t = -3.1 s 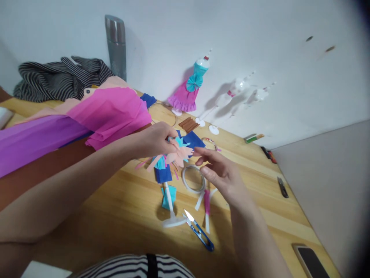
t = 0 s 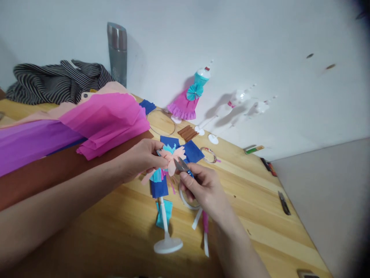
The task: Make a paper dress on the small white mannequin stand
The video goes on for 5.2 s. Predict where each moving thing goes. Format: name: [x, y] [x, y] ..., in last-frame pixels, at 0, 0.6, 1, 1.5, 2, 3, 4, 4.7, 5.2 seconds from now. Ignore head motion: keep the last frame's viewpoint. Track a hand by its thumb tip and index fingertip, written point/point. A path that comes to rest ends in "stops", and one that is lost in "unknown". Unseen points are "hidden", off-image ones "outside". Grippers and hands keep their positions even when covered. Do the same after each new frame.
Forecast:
peach and turquoise paper flower: [172, 157] [177, 154] [178, 155] [178, 156] [176, 156] [175, 156] [168, 154] [175, 167] [176, 168]
blue-handled thread snips: [185, 168] [186, 170] [187, 171] [189, 175] [186, 172] [186, 171] [191, 165] [195, 171] [196, 170]
left hand: [172, 165]/[169, 167] [174, 163]/[172, 164] [168, 166]/[177, 163] [171, 159]/[172, 170] [169, 160]/[163, 173] [168, 159]/[164, 172] [168, 152]/[164, 158] [167, 167]/[165, 173] [169, 166]/[172, 168]
right hand: [176, 172]/[178, 180] [175, 170]/[177, 179] [176, 166]/[179, 176] [180, 167]/[180, 177] [176, 169]/[175, 178] [175, 167]/[174, 176] [181, 166]/[184, 171] [172, 177]/[175, 152] [179, 169]/[177, 155]

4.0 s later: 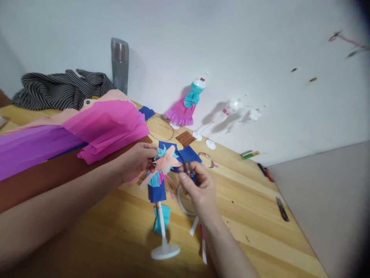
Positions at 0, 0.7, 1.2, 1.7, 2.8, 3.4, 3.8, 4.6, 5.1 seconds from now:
peach and turquoise paper flower: [166, 159] [173, 172] [174, 173] [175, 172] [175, 174] [176, 176] [174, 175] [171, 170] [173, 174]
blue-handled thread snips: [187, 169] [190, 175] [191, 174] [195, 176] [194, 179] [192, 180] [191, 180] [198, 175] [192, 178]
left hand: [166, 157]/[162, 163] [165, 172]/[164, 178] [167, 171]/[169, 173] [169, 168]/[169, 173] [170, 171]/[172, 176] [172, 172]/[173, 179] [172, 175]/[178, 174] [173, 171]/[170, 175] [172, 178]/[171, 180]
right hand: [178, 171]/[181, 176] [169, 181]/[173, 157] [177, 174]/[175, 160] [179, 175]/[177, 166] [181, 177]/[179, 175] [183, 177]/[181, 182] [184, 181]/[181, 184] [190, 175]/[183, 174] [187, 180]/[180, 173]

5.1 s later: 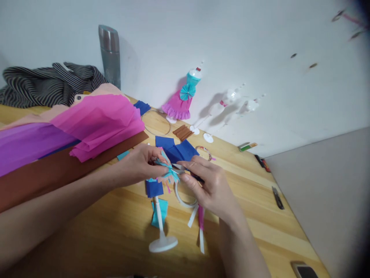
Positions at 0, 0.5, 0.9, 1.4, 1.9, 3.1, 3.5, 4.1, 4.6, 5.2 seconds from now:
blue-handled thread snips: [188, 172] [185, 172] [185, 172] [184, 172] [183, 172] [178, 173] [179, 173] [183, 174] [180, 174] [180, 173]
left hand: [167, 172]/[166, 174] [165, 170]/[165, 175] [164, 169]/[161, 176] [164, 169]/[161, 175] [161, 168]/[157, 177] [157, 167]/[152, 175] [156, 166]/[152, 174] [165, 168]/[161, 172] [160, 168]/[151, 174] [157, 165]/[154, 175]
right hand: [183, 174]/[176, 168] [182, 174]/[177, 176] [182, 174]/[177, 175] [180, 173]/[177, 178] [178, 170]/[177, 181] [172, 172]/[173, 185] [171, 173]/[170, 182] [176, 172]/[178, 188] [173, 173]/[178, 189] [172, 172]/[177, 186]

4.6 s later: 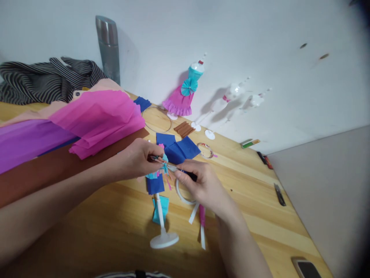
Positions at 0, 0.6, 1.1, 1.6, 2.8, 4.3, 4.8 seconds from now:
peach and turquoise paper flower: [164, 162] [165, 163] [163, 159] [166, 169] [165, 174] [162, 183] [166, 171]
blue-handled thread snips: [182, 171] [181, 170] [183, 169] [183, 171] [181, 174] [176, 180] [204, 173]
left hand: [161, 165]/[151, 171] [158, 162]/[155, 172] [164, 162]/[158, 166] [169, 172]/[167, 175] [168, 177]/[163, 178] [165, 185]/[159, 181] [167, 178]/[165, 177]
right hand: [174, 170]/[179, 187] [173, 169]/[178, 183] [174, 168]/[175, 179] [175, 175]/[169, 170] [172, 179]/[165, 172] [172, 183]/[165, 184] [205, 182]/[184, 167]

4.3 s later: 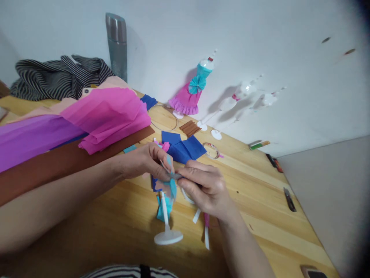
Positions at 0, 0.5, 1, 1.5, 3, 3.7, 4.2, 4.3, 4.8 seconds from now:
peach and turquoise paper flower: [169, 180] [173, 169] [178, 164] [177, 164] [177, 166] [173, 162] [173, 159] stops
blue-handled thread snips: [183, 178] [213, 172] [198, 169] [199, 168] [190, 167] [194, 161] [192, 162] [193, 162] [190, 160]
left hand: [172, 182]/[166, 178] [175, 175]/[172, 175] [178, 165]/[173, 170] [178, 157]/[180, 152] [177, 166]/[172, 172] [172, 162]/[174, 162] [178, 148]/[172, 159] [180, 157]/[175, 162] [175, 163]/[171, 167]
right hand: [179, 181]/[172, 182] [214, 181]/[192, 165] [179, 168]/[186, 175] [182, 167]/[191, 174] [178, 170]/[184, 175] [181, 164]/[179, 162] [180, 160]/[186, 171] [180, 160]/[186, 170] [178, 159]/[183, 170]

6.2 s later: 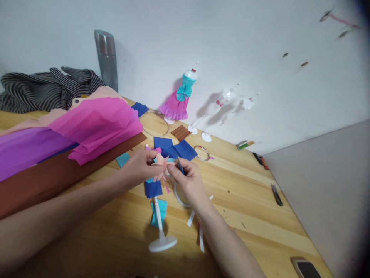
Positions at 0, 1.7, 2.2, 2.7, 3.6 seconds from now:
peach and turquoise paper flower: [163, 166] [128, 213] [123, 216] stops
blue-handled thread snips: [180, 166] [192, 189] [188, 198] [221, 176] [204, 166]
white tape roll: [186, 192] [186, 192] [185, 188] [200, 176] [190, 164]
left hand: [166, 169]/[160, 171] [131, 202]/[131, 212] [139, 194]/[130, 199] unknown
right hand: [169, 165]/[173, 175] [188, 197]/[190, 196] [188, 204]/[187, 205] [214, 174]/[217, 186] [197, 159]/[199, 172]

